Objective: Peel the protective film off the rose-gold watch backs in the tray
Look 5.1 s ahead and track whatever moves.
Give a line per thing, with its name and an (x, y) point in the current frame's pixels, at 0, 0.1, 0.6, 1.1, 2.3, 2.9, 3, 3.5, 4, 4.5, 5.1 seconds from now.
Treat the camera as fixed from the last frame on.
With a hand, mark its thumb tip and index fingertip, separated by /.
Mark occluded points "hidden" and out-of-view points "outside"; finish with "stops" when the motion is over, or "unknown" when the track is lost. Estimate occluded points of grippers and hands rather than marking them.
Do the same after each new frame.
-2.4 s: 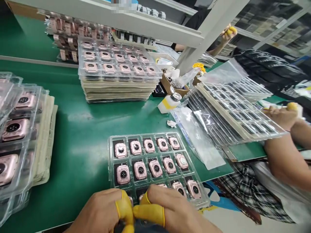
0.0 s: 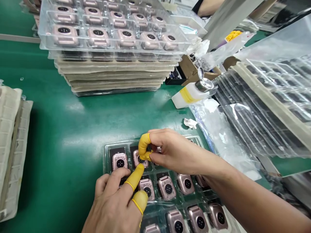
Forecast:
clear protective film strip: hidden hidden hidden hidden (113, 205) (106, 203) (109, 201) (117, 209) (110, 207) (125, 209) hidden
left hand: (135, 192)/(139, 199) (136, 194)/(141, 200) (138, 194)/(140, 199) (139, 198)/(139, 203) (89, 223)/(105, 217) (90, 213)/(101, 200) (90, 212)/(100, 202) (92, 213)/(108, 214) (98, 210)/(110, 211) (93, 221)/(103, 221) (100, 213)/(115, 206)
right hand: (150, 152)/(144, 157) (151, 152)/(145, 157) (147, 153)/(144, 156) (144, 152)/(145, 156) (124, 207)/(118, 208) (114, 216)/(108, 193) (117, 217)/(111, 194) (122, 210)/(112, 211) (130, 211)/(115, 221) (127, 169)/(125, 176) (130, 158)/(122, 162)

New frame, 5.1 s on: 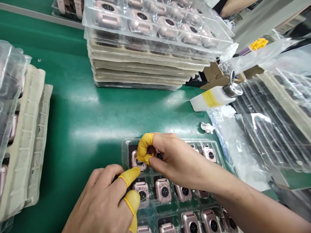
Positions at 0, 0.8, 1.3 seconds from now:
left hand: (119, 208)/(133, 202) (120, 200)/(131, 201) (125, 196)/(133, 201)

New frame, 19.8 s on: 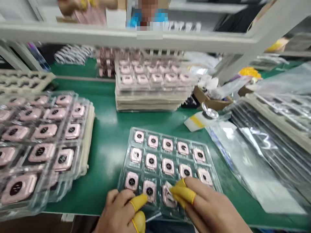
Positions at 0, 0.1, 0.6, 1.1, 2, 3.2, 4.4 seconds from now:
clear protective film strip: hidden (152, 224) (155, 223) (136, 213) hidden hidden hidden
small white wiping cloth: hidden (164, 189) (150, 194) (133, 181) (135, 159) (165, 165) (193, 181)

